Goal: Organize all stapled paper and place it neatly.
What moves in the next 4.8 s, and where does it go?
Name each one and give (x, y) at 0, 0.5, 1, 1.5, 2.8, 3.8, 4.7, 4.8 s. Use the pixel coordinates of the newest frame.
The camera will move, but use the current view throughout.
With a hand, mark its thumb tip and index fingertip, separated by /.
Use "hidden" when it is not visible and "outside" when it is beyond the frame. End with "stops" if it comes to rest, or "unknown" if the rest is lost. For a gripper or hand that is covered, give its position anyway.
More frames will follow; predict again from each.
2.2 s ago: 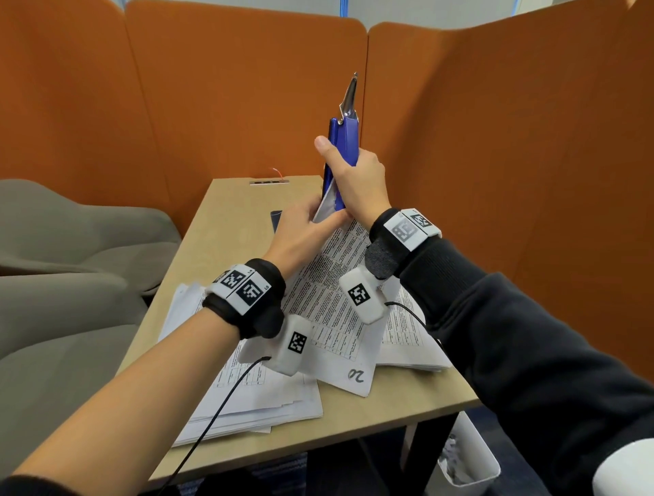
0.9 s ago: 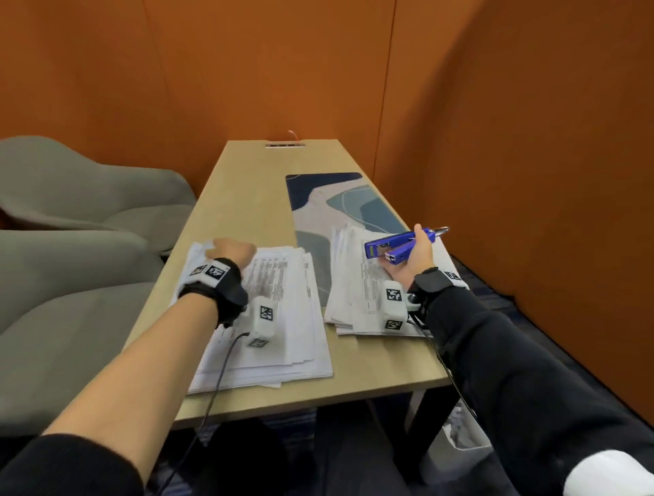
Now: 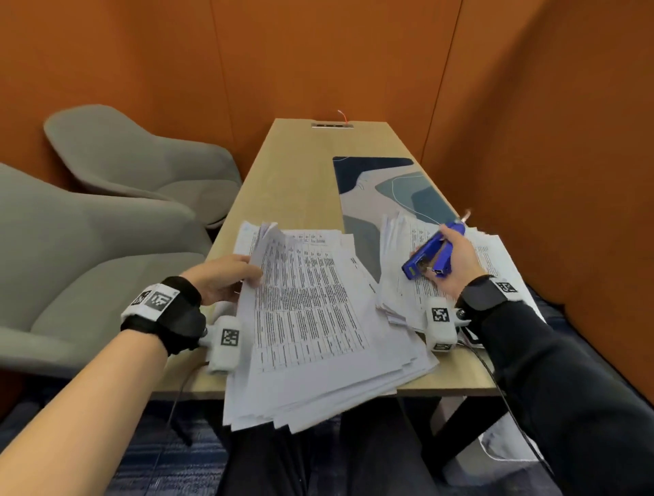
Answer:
blue stapler: (434, 251) (318, 284) (312, 286) (311, 287) (303, 286) (294, 288) (316, 291) (319, 291)
printed paper packet: (307, 312) (269, 319) (254, 308) (253, 307) (250, 315) (261, 334) stops
left hand: (258, 282)/(269, 276) (267, 249)/(272, 251) (255, 271)/(264, 263) (257, 269)/(265, 264) (262, 269)/(264, 266) (264, 273)/(266, 274) (268, 278)/(269, 276) (269, 277)/(270, 274)
right hand: (437, 229)/(433, 235) (296, 275)/(287, 256) (292, 275)/(278, 264) (288, 275)/(274, 263) (276, 275)/(263, 255) (281, 288)/(257, 267) (292, 297)/(277, 272) (294, 298)/(279, 273)

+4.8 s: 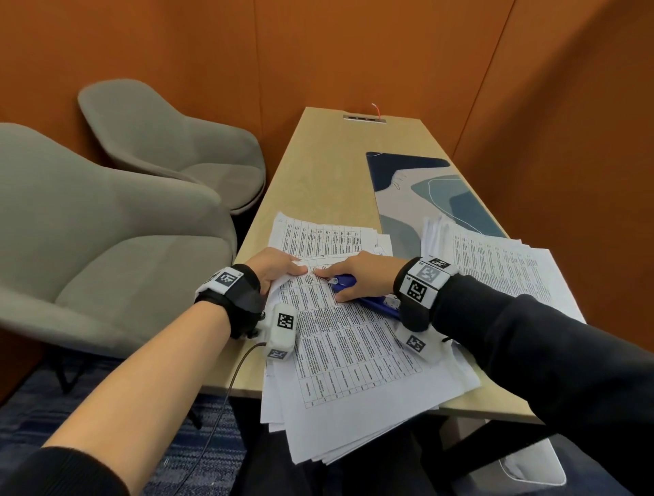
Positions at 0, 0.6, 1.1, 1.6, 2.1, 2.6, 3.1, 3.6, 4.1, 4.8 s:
blue stapler: (360, 294) (352, 288) (351, 292) (351, 294) (400, 270) outside (605, 308) (581, 324) stops
printed paper packet: (347, 350) (345, 349) (346, 355) (343, 345) (329, 264) (491, 177) (536, 179) (576, 167) (564, 210) (548, 214)
left hand: (307, 274)/(307, 270) (308, 274)/(304, 271) (311, 268)/(304, 274) (311, 264)/(298, 275) (288, 215)/(283, 218) (430, 113)/(436, 120) (488, 114)/(487, 124) (533, 91)/(521, 104) (515, 139)/(511, 127) (502, 113)/(513, 123)
right hand: (333, 299)/(317, 270) (325, 288)/(312, 268) (323, 291)/(308, 270) (331, 283)/(317, 265) (371, 236)/(367, 211) (648, 388)/(639, 357) (565, 316)/(559, 295) (617, 176)/(626, 170) (616, 193)/(633, 173) (643, 160)/(632, 147)

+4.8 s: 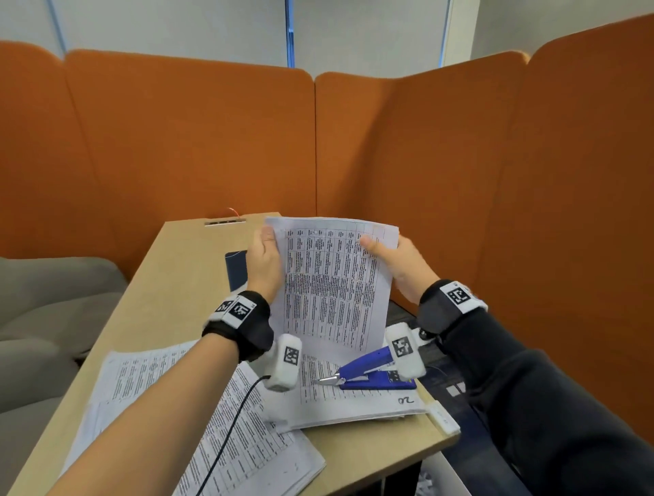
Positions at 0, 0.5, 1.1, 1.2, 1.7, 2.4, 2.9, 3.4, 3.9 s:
blue stapler: (368, 372) (368, 372) (373, 374) (370, 376) (420, 193) (352, 170) (353, 174) (348, 187) (357, 185)
printed paper packet: (329, 288) (339, 281) (310, 311) (307, 315) (321, 314) (346, 316) (357, 330) (357, 335) (365, 336)
left hand: (268, 225)/(282, 229) (285, 247)/(292, 261) (260, 241)/(261, 260) (263, 246)/(260, 264) (284, 232)/(280, 255) (324, 221)/(320, 228) (341, 226)/(331, 231) (333, 229)/(329, 234) (349, 269)/(336, 266)
right hand: (363, 239)/(361, 229) (362, 263)/(361, 251) (371, 390)/(375, 367) (370, 390)/(376, 366) (406, 208)/(422, 211) (333, 177)/(343, 193) (338, 174)/(346, 204) (333, 185)/(339, 212) (344, 186)/(353, 214)

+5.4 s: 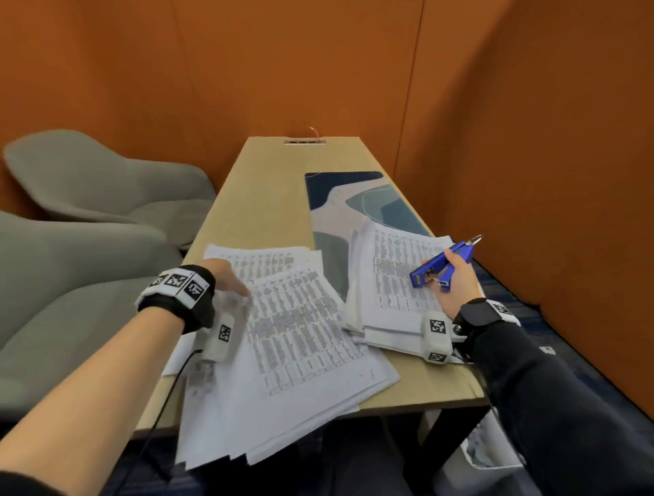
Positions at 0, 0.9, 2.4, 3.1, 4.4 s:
blue stapler: (443, 264) (265, 324) (251, 324) (259, 327) (258, 321)
printed paper packet: (296, 337) (274, 366) (279, 371) (286, 374) (284, 373)
left hand: (253, 289)/(225, 279) (213, 305)/(222, 300) (232, 297)/(230, 302) (228, 307)/(225, 308) (227, 309)/(233, 300)
right hand: (443, 251)/(441, 249) (258, 318)/(237, 295) (226, 319)/(226, 300) (249, 331)/(229, 301) (239, 326)/(230, 314)

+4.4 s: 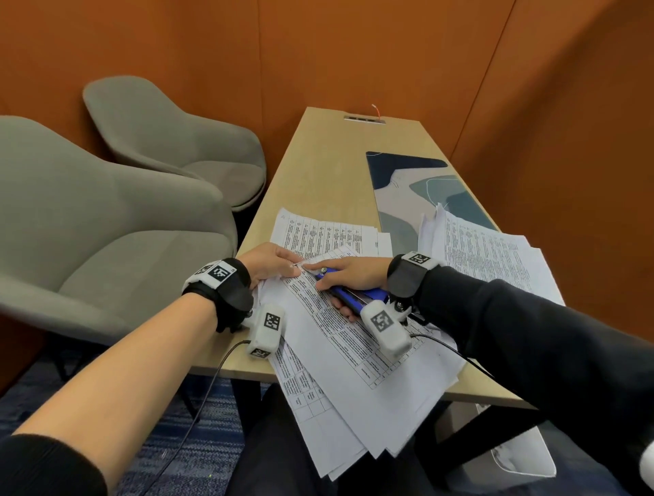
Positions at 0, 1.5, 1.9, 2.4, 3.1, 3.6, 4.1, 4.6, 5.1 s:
blue stapler: (347, 288) (432, 286) (642, 315) (609, 279) outside outside outside (533, 282) (652, 250)
printed paper packet: (353, 343) (349, 298) (437, 219) (501, 181) (470, 93) (423, 161) (422, 176) (451, 177) (538, 231)
left hand: (300, 272)/(303, 265) (284, 256)/(283, 237) (330, 154)/(334, 132) (383, 137)/(388, 117) (339, 100)/(360, 93) (309, 116)/(313, 109) (315, 163)/(324, 172) (349, 170)/(356, 177) (425, 220)/(426, 224)
right hand: (316, 290)/(304, 278) (378, 259)/(373, 230) (599, 320)/(588, 286) (536, 267)/(541, 245) (444, 138)/(439, 123) (417, 141)/(418, 138) (406, 171)/(415, 170) (495, 297)/(510, 281) (575, 241)/(598, 257)

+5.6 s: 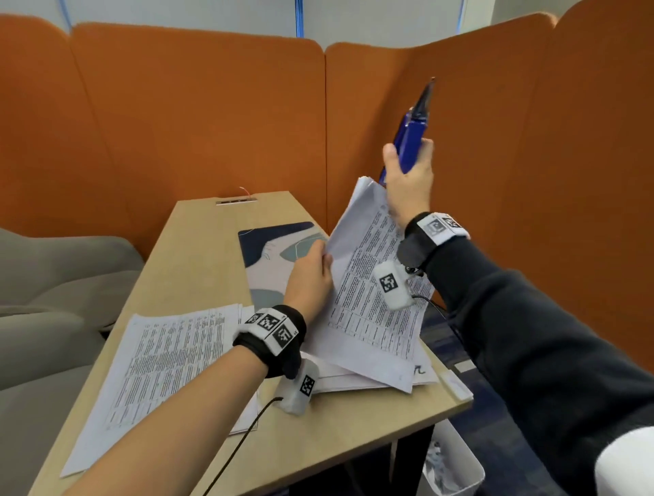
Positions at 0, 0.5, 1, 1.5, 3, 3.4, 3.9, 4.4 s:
blue stapler: (409, 143) (402, 162) (405, 166) (375, 217) (290, 305) (172, 392) (165, 404) (162, 400)
printed paper packet: (370, 291) (394, 314) (391, 305) (354, 303) (320, 329) stops
paper packet marked 15: (163, 373) (163, 373) (163, 373) (163, 373) (209, 409) (199, 419) (206, 432) (203, 438)
left hand: (328, 252)/(329, 261) (358, 259)/(360, 253) (350, 251)/(357, 247) (306, 292)/(306, 285) (151, 370)/(132, 351) (159, 367)/(155, 343) (169, 376)/(178, 376) (174, 380)/(178, 374)
right hand: (391, 145)/(401, 147) (389, 155)/(392, 180) (394, 163)/(402, 188) (373, 200)/(373, 213) (312, 282)/(315, 268) (211, 368)/(191, 346) (210, 380)/(186, 367) (182, 372)/(174, 359)

